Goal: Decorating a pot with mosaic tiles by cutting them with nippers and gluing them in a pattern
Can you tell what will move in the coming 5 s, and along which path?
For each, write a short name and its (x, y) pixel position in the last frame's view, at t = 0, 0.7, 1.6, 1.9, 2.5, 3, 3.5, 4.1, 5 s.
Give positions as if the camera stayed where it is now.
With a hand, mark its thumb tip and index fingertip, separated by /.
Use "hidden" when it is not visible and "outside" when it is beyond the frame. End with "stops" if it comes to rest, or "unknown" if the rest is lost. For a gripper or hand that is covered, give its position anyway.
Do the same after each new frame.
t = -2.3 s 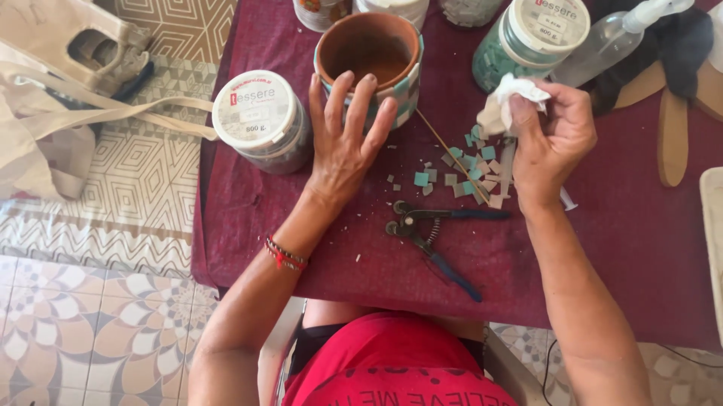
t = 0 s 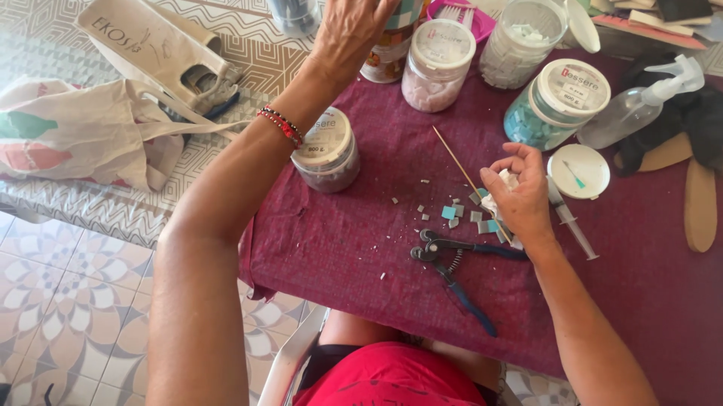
terracotta pot with checkered mosaic tiles: (398, 11) (382, 19) hidden hidden hidden hidden hidden hidden hidden
crumpled white tissue: (500, 192) (497, 196) (474, 176) (447, 164) (499, 161) (461, 188) (464, 188) (463, 195) (458, 190)
left hand: (361, 13)/outside (335, 43)/outside (467, 187)/(465, 173) (441, 155)/(426, 161) (411, 210)/(413, 210) (441, 188)/(443, 187) (443, 199)/(451, 189) (448, 207)/(452, 196) (437, 207)/(443, 165)
right hand: (485, 171)/(505, 150) (489, 167)/(503, 157) (479, 171)/(491, 190) (488, 177)/(500, 164) (506, 161)/(527, 158) (453, 195)/(463, 165) (455, 185)/(459, 185) (460, 196)/(444, 195) (444, 189)/(452, 191)

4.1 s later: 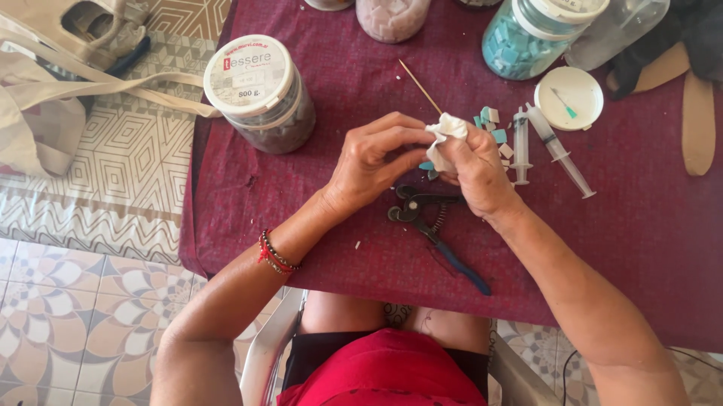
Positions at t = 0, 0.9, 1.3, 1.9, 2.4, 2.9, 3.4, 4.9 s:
crumpled white tissue: (447, 139) (443, 131) (451, 135) (443, 139) (452, 141) (469, 127) (506, 92) (506, 97)
left hand: (433, 153)/(438, 138) (419, 155)/(423, 99) (420, 153)/(443, 117) (435, 165)/(423, 118) (434, 168)/(438, 137) (402, 130)/(405, 126) (406, 182)/(398, 173) (402, 90)/(435, 85)
right hand: (445, 140)/(425, 142) (426, 132)/(435, 134) (427, 135)/(435, 112) (431, 135)/(440, 97) (440, 131)/(441, 89) (446, 113)/(447, 107) (503, 92)/(521, 72) (482, 100)/(524, 66)

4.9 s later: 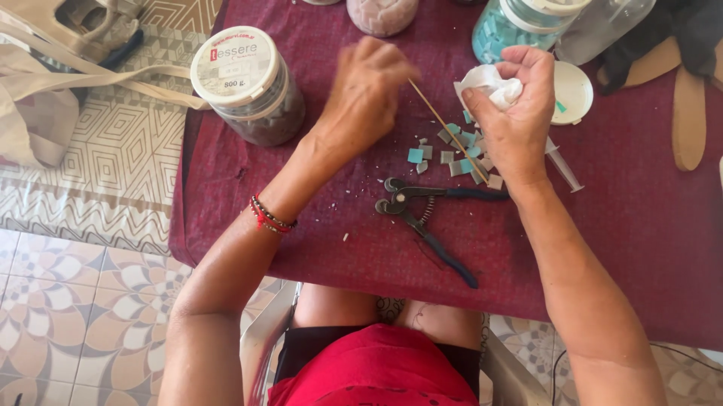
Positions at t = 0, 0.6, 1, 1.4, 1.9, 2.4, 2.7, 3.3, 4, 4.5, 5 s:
crumpled white tissue: (489, 88) (484, 91) (480, 82) (478, 89) (428, 116) (445, 121) (442, 124) (438, 130) (429, 108) (460, 101) (449, 101)
left hand: (387, 82)/(420, 77) (419, 149)/(427, 142) (417, 146)/(422, 146) (418, 137)/(409, 141) (423, 111)/(411, 113) (431, 117)/(440, 101) (434, 113)/(449, 98) (429, 116)/(457, 107) (416, 100)/(418, 105) (440, 120)/(442, 105) (425, 112)/(428, 103)
right hand: (465, 92)/(506, 57) (470, 90)/(499, 61) (466, 102)/(487, 67) (466, 107)/(487, 68) (442, 119)/(415, 89) (450, 99)/(450, 93) (449, 100)/(459, 93) (456, 101)/(459, 134) (410, 127)/(424, 89) (453, 101)/(455, 100) (432, 108)/(442, 100)

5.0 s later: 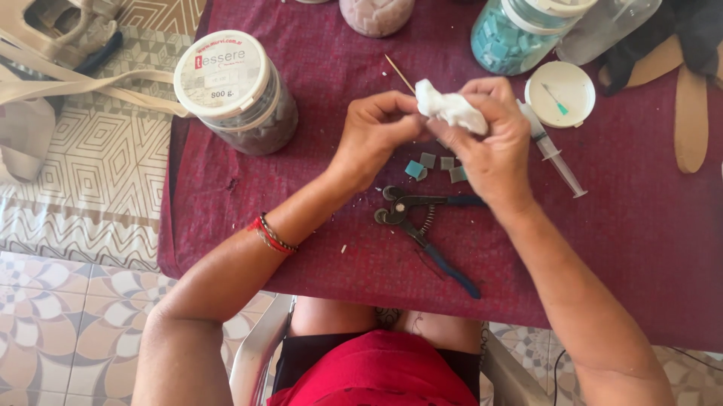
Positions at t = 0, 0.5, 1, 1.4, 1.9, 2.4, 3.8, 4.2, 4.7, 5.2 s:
crumpled white tissue: (451, 109) (470, 105) (469, 105) (458, 110) (457, 110) (454, 122) (447, 129) (370, 160) (370, 178) (433, 126)
white Tessere lid of the grey tile jar: (220, 72) (220, 72) (220, 72) (220, 72) (220, 72) (220, 72) (194, 46) (197, 44) (227, 59) (227, 59)
left hand: (424, 119)/(428, 109) (441, 133)/(435, 116) (438, 128)/(442, 109) (431, 121)/(432, 112) (431, 123)/(432, 113) (423, 136)/(418, 125) (243, 88)/(251, 56) (207, 87)/(233, 54) (275, 165)/(299, 145) (336, 163)/(336, 161)
right hand: (433, 116)/(443, 108) (440, 114)/(453, 98) (446, 114)/(458, 98) (445, 112)/(438, 101) (451, 119)/(447, 74) (418, 134)/(434, 115) (416, 122)/(405, 110) (342, 159)/(347, 155) (349, 165)/(330, 166) (429, 145)/(431, 100)

